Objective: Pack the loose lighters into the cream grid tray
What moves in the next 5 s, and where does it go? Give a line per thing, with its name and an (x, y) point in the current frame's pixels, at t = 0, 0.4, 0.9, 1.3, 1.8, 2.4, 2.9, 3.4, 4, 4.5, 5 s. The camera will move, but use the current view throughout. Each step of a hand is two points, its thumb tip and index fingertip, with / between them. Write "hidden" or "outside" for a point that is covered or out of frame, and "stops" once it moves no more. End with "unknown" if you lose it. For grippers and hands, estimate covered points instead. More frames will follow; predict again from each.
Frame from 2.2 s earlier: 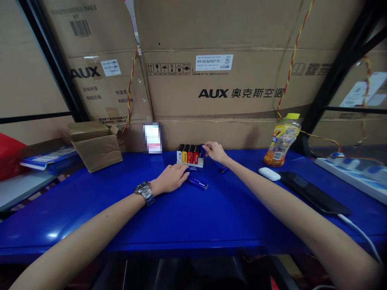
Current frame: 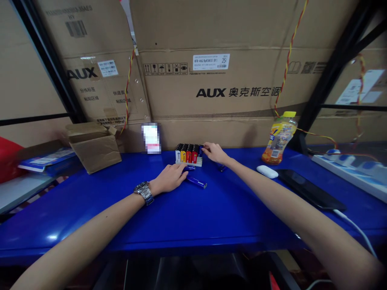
blue lighter: (190, 168) (189, 167) (197, 170) (200, 164) (212, 157) (209, 157) (200, 151) stops
blue lighter: (197, 182) (197, 182) (197, 182) (197, 182) (197, 182) (197, 182) (197, 182) (197, 182) (196, 173) (205, 155) (207, 158)
right hand: (202, 149)/(203, 150) (191, 166)/(190, 167) (200, 172)/(197, 167) (200, 166)/(198, 164) (211, 146)/(212, 160) (205, 147)/(207, 152) (200, 148)/(199, 148) (202, 148)/(203, 145) (193, 174)/(194, 172) (199, 158)/(201, 155) (206, 149)/(208, 156)

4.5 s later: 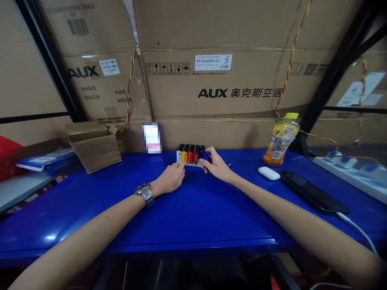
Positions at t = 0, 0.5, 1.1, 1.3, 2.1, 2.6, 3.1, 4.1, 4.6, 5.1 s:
blue lighter: (206, 155) (208, 159) (212, 156) (213, 154) (203, 155) (209, 172) (209, 172) (204, 152) stops
right hand: (200, 159)/(202, 155) (207, 150)/(209, 156) (213, 147)/(212, 158) (213, 143)/(210, 154) (205, 154)/(202, 149) (208, 154)/(209, 159) (213, 163)/(204, 157) (207, 154)/(204, 149) (209, 155)/(202, 147) (227, 173)/(219, 168)

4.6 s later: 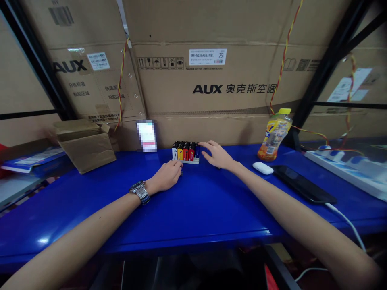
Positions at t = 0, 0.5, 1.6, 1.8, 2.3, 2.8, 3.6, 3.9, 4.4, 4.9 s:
blue lighter: hidden (213, 165) (204, 156) (203, 155) (206, 157) (204, 159) (210, 159) (207, 160) (199, 154) (198, 153)
left hand: (182, 168)/(183, 168) (183, 168)/(183, 170) (183, 166)/(178, 165) (181, 169)/(178, 166) (183, 165)/(183, 160) (180, 154)/(173, 166) (186, 164)/(174, 169) (182, 166)/(175, 168) (181, 169)/(176, 170) (181, 166)/(178, 165)
right hand: (205, 152)/(198, 144) (222, 169)/(214, 164) (198, 163)/(199, 157) (197, 163)/(200, 159) (201, 164)/(200, 156) (199, 166)/(199, 162) (210, 148)/(208, 159) (202, 148)/(204, 154) (201, 150)/(202, 148) (205, 148)/(204, 143)

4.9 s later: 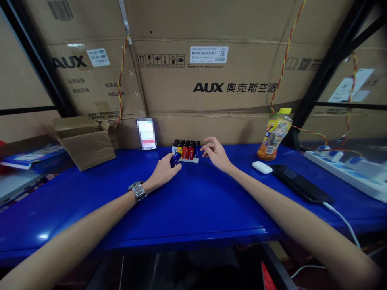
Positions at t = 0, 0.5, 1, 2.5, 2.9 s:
blue lighter: (176, 160) (186, 158) (196, 154) hidden hidden
left hand: (180, 164)/(177, 163) (184, 170)/(183, 158) (181, 167)/(180, 157) (199, 152)/(201, 140) (204, 140)/(194, 140)
right hand: (204, 147)/(204, 142) (189, 155)/(189, 153) (197, 151)/(197, 148) (209, 154)/(203, 146) (207, 159)/(203, 149)

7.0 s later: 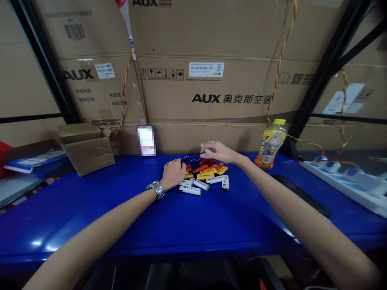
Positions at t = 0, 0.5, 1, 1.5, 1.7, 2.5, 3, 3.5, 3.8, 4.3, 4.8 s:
cream grid tray: (212, 154) (217, 152) (218, 151) (209, 178) (196, 194) (187, 190) (181, 189) (184, 187) (185, 182) (189, 171) (187, 171)
bunch of multicolored lighters: (203, 169) (203, 169) (204, 169) (186, 165) (196, 167) (188, 161) stops
white lighter: (191, 190) (191, 190) (193, 192) (184, 185) (179, 181) (171, 178) (166, 167) (173, 194) (175, 190) (183, 178) (178, 184)
white lighter: (186, 183) (186, 183) (187, 183) (182, 179) (179, 177) (170, 175) (171, 182) (173, 190) (176, 187) (183, 175) (177, 180)
white lighter: (200, 184) (200, 184) (200, 184) (200, 184) (200, 184) (200, 184) (200, 184) (187, 172) (211, 166) (213, 179) (195, 187)
white lighter: (215, 180) (215, 180) (215, 180) (215, 180) (215, 180) (215, 180) (215, 180) (215, 180) (215, 180) (215, 183) (186, 188)
left hand: (183, 162)/(183, 166) (184, 162)/(184, 166) (193, 187)/(194, 171) (189, 185)/(191, 175) (181, 183)/(183, 171) (174, 181)/(169, 177) (166, 172)/(165, 171) (177, 198)/(174, 194) (175, 191)/(177, 189) (181, 179)/(182, 177) (177, 184)/(175, 178)
right hand: (200, 155)/(202, 157) (203, 151)/(204, 154) (208, 144)/(205, 146) (212, 169)/(201, 166) (201, 183)/(194, 182) (190, 200)/(183, 194) (182, 190)/(177, 180) (186, 173)/(191, 173) (207, 168)/(208, 166) (216, 186)/(210, 179) (196, 191)/(188, 185)

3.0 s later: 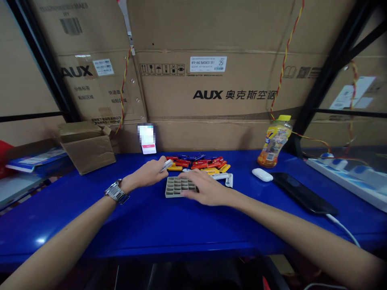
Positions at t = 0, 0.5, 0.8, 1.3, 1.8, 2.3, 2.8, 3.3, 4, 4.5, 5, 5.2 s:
cream grid tray: (183, 187) (186, 185) (186, 180) (191, 169) stops
white lighter: (167, 164) (175, 191) (177, 188) (185, 176) (179, 181) (177, 181) (175, 177) (176, 168) (169, 166) (166, 171) (166, 168) (167, 168)
white lighter: (173, 179) (175, 187) (177, 184) (185, 173) (179, 178) (177, 179) (176, 180) stops
white lighter: (188, 171) (189, 169) (213, 164) (215, 177) (197, 186) (194, 160) (205, 158) (200, 165) (198, 166) (201, 169) (204, 169) (205, 168)
white lighter: (220, 176) (220, 176) (220, 176) (218, 181) (188, 185) stops
left hand: (167, 170)/(166, 169) (179, 196)/(176, 192) (176, 189)/(179, 187) (182, 177)/(184, 175) (179, 182)/(177, 176) (180, 183)/(176, 177) (182, 179)/(174, 177) (175, 170)/(170, 170) (175, 165)/(168, 167) (171, 156)/(167, 170) (176, 168)/(172, 172) (177, 168)/(173, 172)
right hand: (184, 188)/(179, 178) (187, 171)/(193, 170) (209, 165)/(210, 163) (218, 184)/(212, 176) (198, 189)/(190, 183) (196, 159)/(196, 157) (202, 154)/(206, 153) (196, 162)/(200, 162) (195, 162)/(197, 168) (199, 154)/(200, 170) (205, 157)/(204, 170) (205, 158)/(204, 170)

